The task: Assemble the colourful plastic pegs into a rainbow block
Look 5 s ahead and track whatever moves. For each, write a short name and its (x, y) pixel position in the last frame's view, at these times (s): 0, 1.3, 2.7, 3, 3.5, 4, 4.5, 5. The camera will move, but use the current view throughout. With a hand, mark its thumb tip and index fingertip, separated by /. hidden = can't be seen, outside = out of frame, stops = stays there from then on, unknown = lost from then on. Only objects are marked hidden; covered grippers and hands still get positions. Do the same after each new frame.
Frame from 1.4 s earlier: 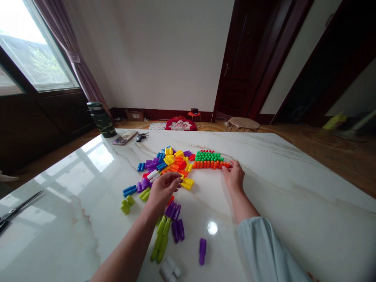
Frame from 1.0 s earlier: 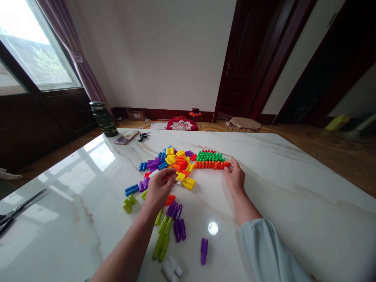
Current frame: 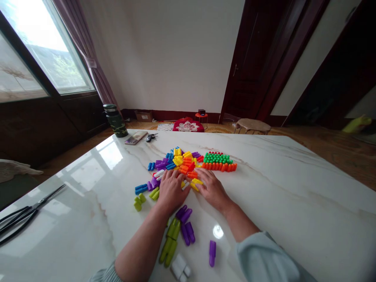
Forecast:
orange peg block: (192, 175) (192, 175) (195, 184) (195, 185) (221, 167) (211, 174) (208, 172) (206, 169)
orange peg block: (184, 170) (184, 170) (189, 177) stops
red peg block: hidden (199, 184) (199, 204) stops
yellow peg block: (197, 184) (197, 184) (203, 187) (203, 189) (208, 190) stops
left hand: (190, 186)/(188, 181) (187, 185)/(187, 178) (187, 182)/(192, 173) (186, 181)/(189, 174) (185, 181)/(189, 176) stops
right hand: (199, 183)/(193, 169) (200, 191)/(197, 178) (198, 187)/(193, 176) (195, 188)/(195, 183) (219, 168)/(221, 163) (211, 174)/(212, 172) (211, 178)/(205, 177) (213, 179)/(205, 173)

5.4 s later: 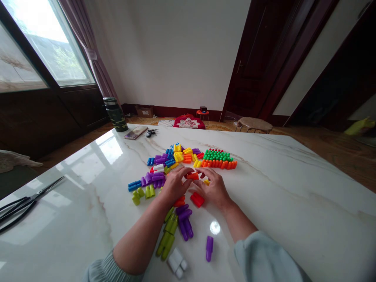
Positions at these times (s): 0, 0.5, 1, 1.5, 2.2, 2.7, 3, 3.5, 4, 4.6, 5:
orange peg block: (193, 176) (197, 178) (198, 178) (219, 172) (216, 167) stops
orange peg block: (187, 159) (187, 159) (187, 159) (187, 159) (187, 159) (187, 159) (187, 159) (189, 161) (196, 168) (205, 174) (237, 164)
left hand: (191, 178)/(194, 174) (191, 177)/(196, 183) (193, 177)/(196, 176) (192, 177)/(195, 179) (192, 178)/(195, 179) (192, 179)/(195, 179) (189, 177)/(192, 175) (185, 163)/(192, 158) (198, 167)/(195, 165) (200, 177)/(202, 171) (196, 174)/(199, 171)
right hand: (195, 179)/(195, 171) (193, 182)/(193, 171) (197, 180)/(194, 172) (223, 171)/(222, 169) (216, 176)/(213, 171) (215, 177)/(212, 171) (215, 176)/(212, 175) (215, 177)/(211, 177) (204, 175)/(204, 167) (203, 176)/(202, 172) (233, 168)/(233, 165)

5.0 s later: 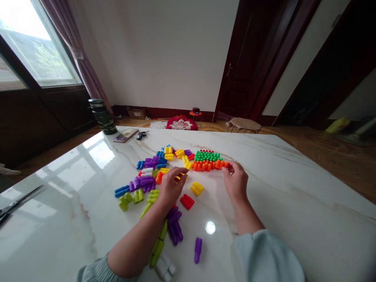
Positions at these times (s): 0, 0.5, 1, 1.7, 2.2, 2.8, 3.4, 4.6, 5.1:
orange peg block: (225, 164) (216, 170) stops
orange peg block: hidden hidden hidden hidden hidden (180, 153) hidden (165, 151) (168, 162)
left hand: (185, 175)/(189, 173) (185, 176)/(189, 175) (185, 177)/(189, 176) (180, 171)/(184, 168) (178, 157)/(186, 149) (182, 156)/(183, 149) (190, 155)/(194, 153) (168, 156)/(171, 153) (161, 180)/(163, 171)
right hand: (222, 168)/(222, 165) (221, 173)/(222, 170) (217, 175)/(214, 173) (203, 177)/(202, 179) stops

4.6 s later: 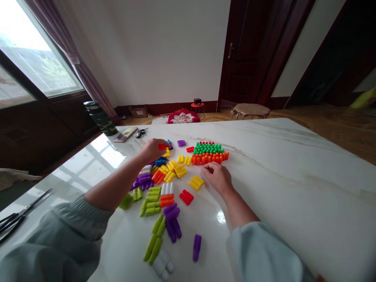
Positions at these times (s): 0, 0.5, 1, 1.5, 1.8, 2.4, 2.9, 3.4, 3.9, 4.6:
orange peg block: (163, 146) (164, 157) (166, 174) (178, 186) (175, 182) (174, 179) (177, 175) (186, 173) (202, 166) (196, 164)
orange peg block: (158, 177) (159, 175) (179, 169) (187, 171) (230, 152) (228, 158) (225, 157) stops
left hand: (165, 152)/(169, 148) (159, 177)/(162, 167) (180, 172)/(173, 169) (182, 172)/(182, 177) (181, 169)/(181, 171) (181, 171)/(181, 169) (179, 171)/(179, 161) (181, 178)/(185, 162) (198, 200)/(206, 197) (165, 169)/(170, 167)
right hand: (204, 169)/(203, 171) (203, 169)/(203, 171) (184, 178)/(184, 166) (184, 179)/(186, 165) (221, 157)/(228, 152) (226, 161)/(230, 156) (225, 159)/(229, 155) (190, 175)/(184, 171) (208, 167)/(206, 164) (203, 170)/(202, 169)

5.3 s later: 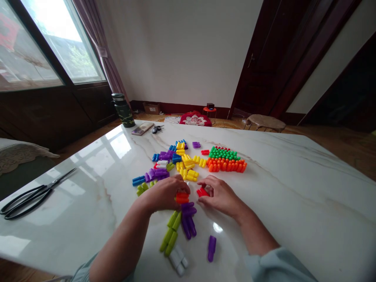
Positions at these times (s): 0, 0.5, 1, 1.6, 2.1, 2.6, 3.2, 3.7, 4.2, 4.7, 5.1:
orange peg block: (182, 198) (184, 186) (201, 176) (225, 172) (224, 170) stops
red peg block: (203, 193) (199, 186) stops
red peg block: (159, 167) (159, 167) (159, 167) (159, 167) (159, 167) (159, 167) hidden hidden (175, 168) (181, 170) (181, 172)
purple peg block: hidden hidden hidden hidden hidden hidden hidden (169, 169) (174, 160) (186, 174) (199, 193)
left hand: (180, 204)/(190, 196) (185, 185)/(185, 188) (199, 179)/(200, 177) (194, 182)/(198, 182) (193, 181)/(197, 181) (184, 173)/(189, 172) (170, 172)/(167, 160) (170, 173)/(172, 160) (176, 154)/(177, 163) (185, 161)/(185, 164) (185, 165)/(185, 164)
right hand: (200, 198)/(196, 185) (197, 191)/(196, 183) (199, 179)/(199, 175) (225, 175)/(226, 172) (222, 179)/(223, 177) stops

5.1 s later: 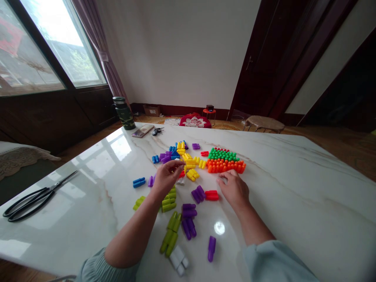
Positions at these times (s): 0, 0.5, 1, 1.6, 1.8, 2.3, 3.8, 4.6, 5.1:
red peg block: (211, 195) (211, 195) (212, 180) (206, 174) (197, 169) (196, 168) (204, 178) (205, 179) (199, 170)
red peg block: (181, 174) (179, 173) (186, 167) (195, 175) (191, 170) (189, 198) (189, 198) hidden hidden
purple peg block: (198, 194) (198, 194) (198, 194) (198, 194) (198, 194) (198, 194) (199, 190) (227, 169) (226, 179)
left hand: (185, 167)/(185, 166) (179, 172)/(179, 166) (190, 167)/(187, 167) (195, 175)/(196, 171) (191, 170)/(191, 167) (189, 169)/(190, 164) (185, 165)/(184, 162) (209, 206)/(217, 196) (203, 195)/(207, 185)
right hand: (220, 179)/(220, 177) (213, 178)/(215, 176) (210, 184)/(209, 181) (206, 178)/(204, 167) (202, 183)/(200, 166) (200, 186)/(198, 168) (198, 198)/(196, 184) (225, 171)/(225, 162) (222, 176)/(219, 177)

